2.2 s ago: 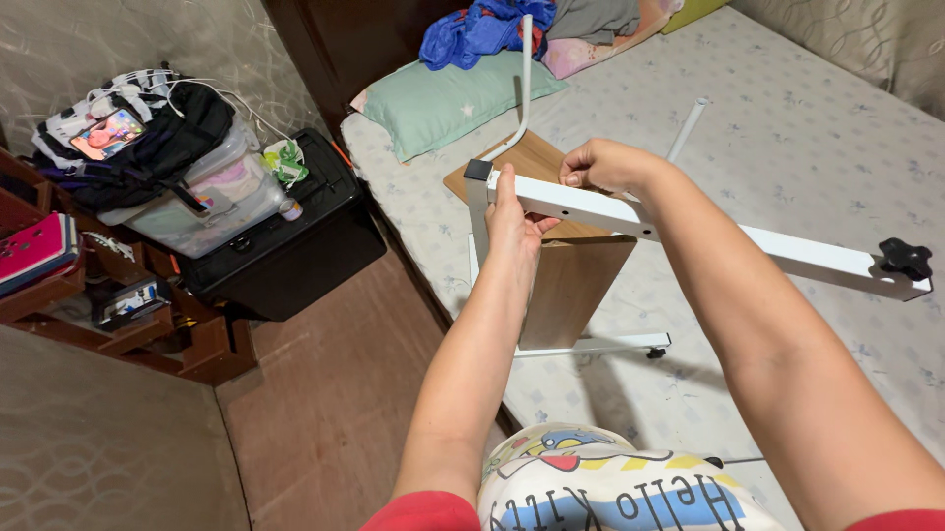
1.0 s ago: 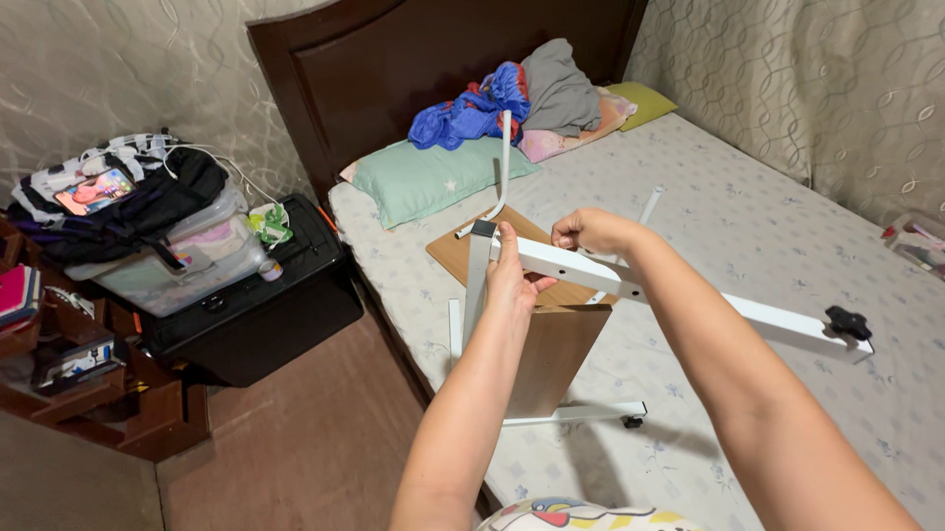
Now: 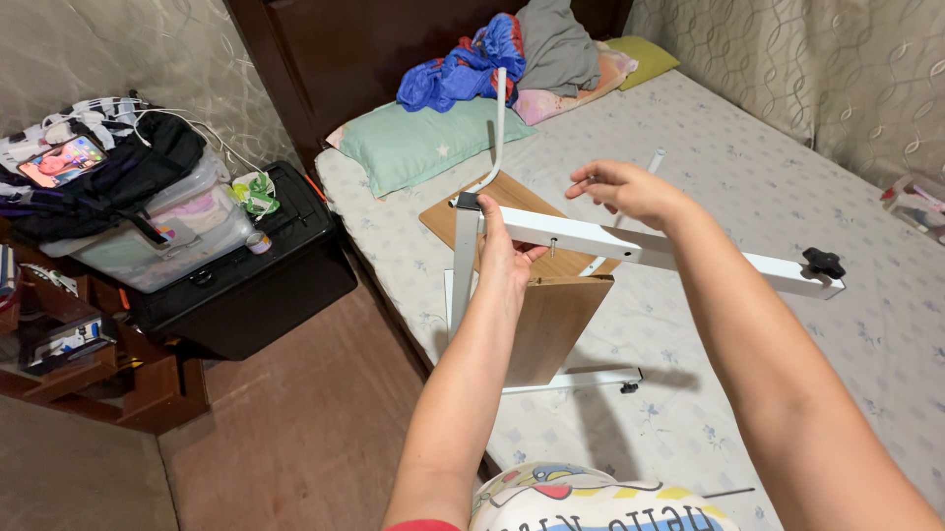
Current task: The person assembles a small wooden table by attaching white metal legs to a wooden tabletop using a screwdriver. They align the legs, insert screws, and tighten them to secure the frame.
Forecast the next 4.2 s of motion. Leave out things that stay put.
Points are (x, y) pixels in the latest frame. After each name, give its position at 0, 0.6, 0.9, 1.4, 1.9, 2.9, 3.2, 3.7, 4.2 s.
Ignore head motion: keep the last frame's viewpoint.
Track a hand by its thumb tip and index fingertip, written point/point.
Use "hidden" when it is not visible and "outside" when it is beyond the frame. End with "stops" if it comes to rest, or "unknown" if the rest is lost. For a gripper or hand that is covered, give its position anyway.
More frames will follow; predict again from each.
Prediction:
white L-shaped metal leg: (608, 243) (608, 265) (605, 259) (603, 255) (603, 247) (580, 241) (582, 227) (588, 234) (584, 236)
silver screw: (554, 245) (520, 268) (520, 266) (522, 268) (521, 261) (516, 257) (520, 244) (535, 257) (528, 233)
silver screw: hidden (605, 227) (605, 233) (592, 229) (593, 219) (588, 264) (589, 250) stops
left hand: (481, 197)/(514, 212) (444, 220)/(478, 223) (442, 220)/(471, 226) (441, 225)/(472, 229) (441, 225)/(474, 221) (437, 222)/(466, 218) (476, 199)/(481, 202) (545, 219)/(531, 192) (549, 258)/(523, 246)
right hand: (588, 196)/(572, 182) (613, 230)/(605, 229) (605, 239)/(600, 242) (604, 237)/(593, 237) (593, 228)/(589, 221) (598, 265)/(588, 233) (602, 244)/(597, 217) (609, 240)/(604, 224) (604, 243)/(600, 226)

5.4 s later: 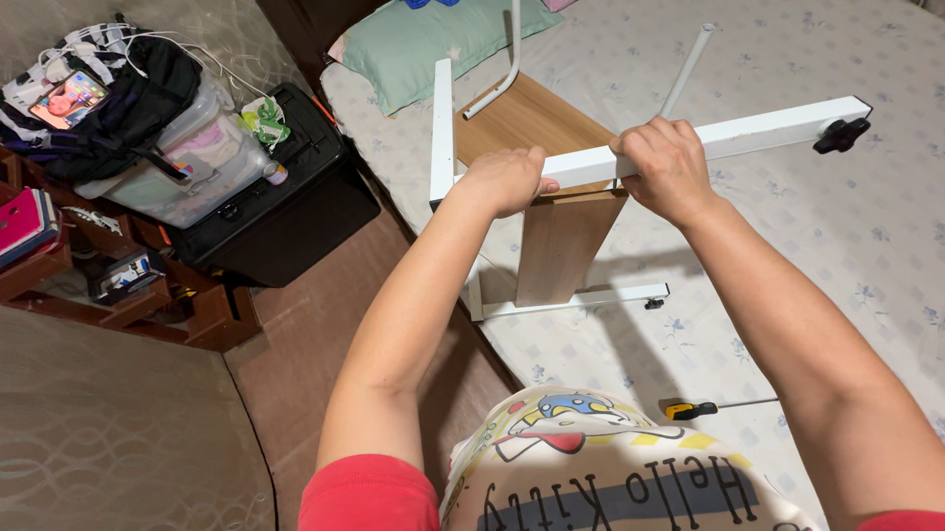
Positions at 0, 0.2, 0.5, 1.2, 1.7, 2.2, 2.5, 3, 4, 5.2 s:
white L-shaped metal leg: (602, 164) (602, 165) (597, 169) (585, 169) (583, 168) (584, 171) (590, 159) (584, 163) (565, 147) (604, 174)
yellow and black screwdriver: (706, 409) (706, 409) (706, 409) (706, 409) (706, 409) (706, 409) (706, 409) (706, 409) (702, 381) (650, 212)
silver screw: hidden hidden hidden hidden (520, 166) hidden hidden hidden hidden (509, 185)
silver screw: (614, 184) (609, 178) (601, 168) (583, 146) (579, 141) (573, 142) (560, 132) (544, 136) (582, 150) (582, 150)
left hand: (556, 185)/(530, 170) (557, 188)/(529, 168) (554, 189)/(527, 169) (544, 189)/(520, 165) (541, 197)/(514, 173) (555, 195)/(532, 169) (579, 185)/(565, 167) (576, 188)/(564, 168) (538, 167)/(533, 136) (571, 192)/(565, 156)
right hand: (629, 166)/(621, 151) (628, 163)/(623, 152) (623, 165)/(621, 154) (598, 188)/(600, 148) (591, 189)/(597, 151) (593, 191)/(601, 156) (590, 185)/(600, 144) (592, 163)/(610, 150) (749, 355)/(743, 354) (653, 184)/(662, 150)

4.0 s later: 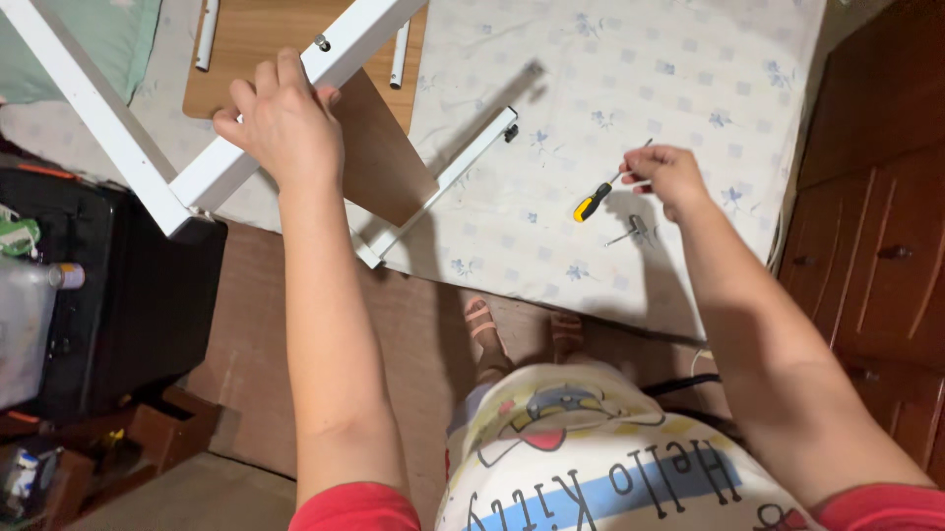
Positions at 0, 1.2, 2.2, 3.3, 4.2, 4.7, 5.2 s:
white L-shaped metal leg: (340, 47) (404, 64) (406, 69) (419, 76) stops
yellow and black screwdriver: (602, 192) (477, 70) outside outside outside outside outside
silver screw: (322, 43) (322, 43) (322, 43) (322, 43) (385, 91) (381, 94) (392, 113)
left hand: (327, 92)/(292, 56) (382, 108)/(345, 68) (382, 118)/(348, 79) (385, 127)/(380, 65) (390, 131)/(388, 68) (391, 131)/(387, 67) (396, 132)/(363, 103)
right hand: (634, 157)/(628, 159) (464, 52)/outside outside outside outside outside outside

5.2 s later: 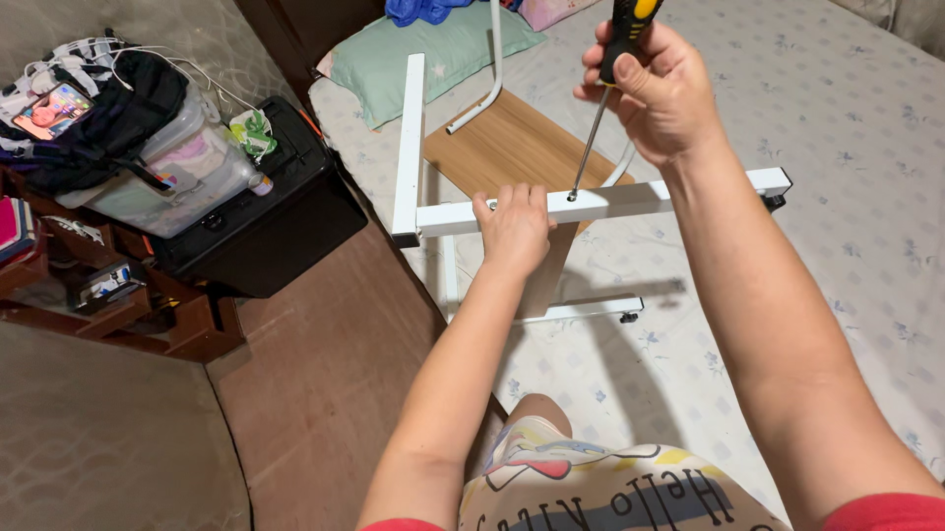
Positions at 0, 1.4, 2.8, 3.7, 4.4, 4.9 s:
yellow and black screwdriver: (617, 53) (616, 54) (610, 52) (631, 39) (626, 68) (622, 66)
right hand: (626, 58)/(611, 33) (639, 53)/(612, 31) (636, 39)/(605, 14) (628, 46)/(624, 1) (622, 32)/outside (604, 42)/outside

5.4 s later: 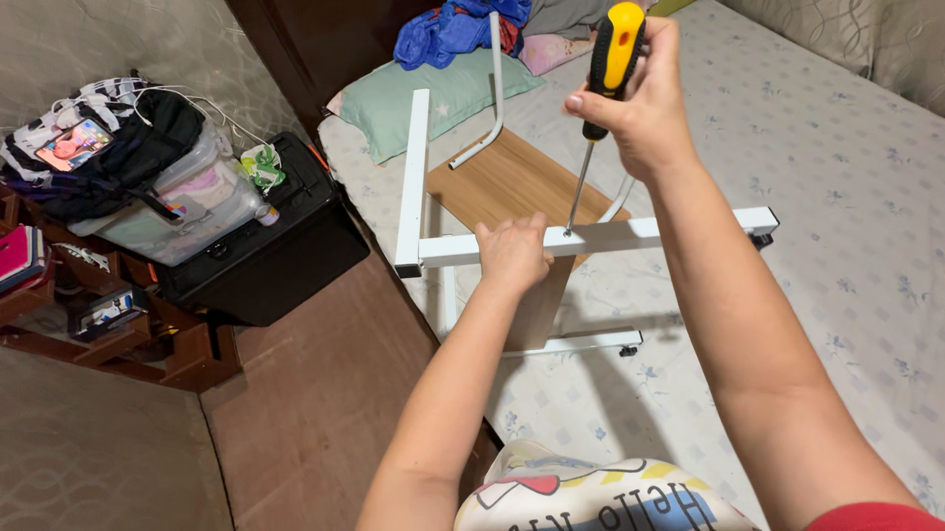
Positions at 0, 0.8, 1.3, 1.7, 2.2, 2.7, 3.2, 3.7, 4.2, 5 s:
white L-shaped metal leg: (582, 239) (578, 238) (577, 238) (575, 237) (576, 236) (580, 237) (578, 233) (574, 234) (561, 234) (556, 234)
yellow and black screwdriver: (602, 97) (598, 104) (598, 112) (591, 108) (595, 110) (591, 118) (605, 106) (545, 198) stops
left hand: (546, 261)/(537, 235) (544, 260)/(536, 228) (542, 259)/(535, 226) (542, 259)/(534, 227) (541, 256)/(534, 223) (546, 257)/(540, 219) (544, 254)/(537, 222) (542, 256)/(534, 227) (548, 260)/(536, 212) (496, 263)/(477, 235)
right hand: (571, 103)/(616, 34) (583, 134)/(576, 107) (580, 146)/(584, 102) (603, 124)/(573, 88) (596, 126)/(577, 89) (600, 127)/(585, 102) (584, 120)/(583, 110) (565, 212)/(566, 198) stops

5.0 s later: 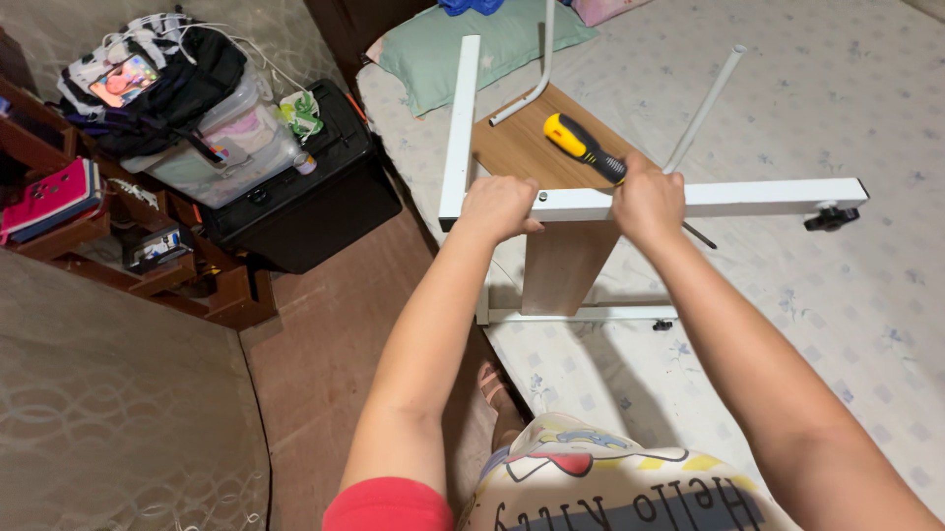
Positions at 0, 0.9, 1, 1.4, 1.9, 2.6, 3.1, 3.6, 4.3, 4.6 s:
yellow and black screwdriver: (600, 161) (604, 67) (608, 66) (575, 62) (566, 72) (576, 66) (576, 79) stops
right hand: (622, 184)/(622, 169) (569, 71)/(557, 85) (571, 69)/(559, 82) (595, 69)/(558, 53) (582, 74)/(559, 48) (570, 67)/(584, 16) (550, 70)/(585, 4) (545, 73)/(575, 24) (556, 91)/(570, 26) (560, 104)/(568, 28)

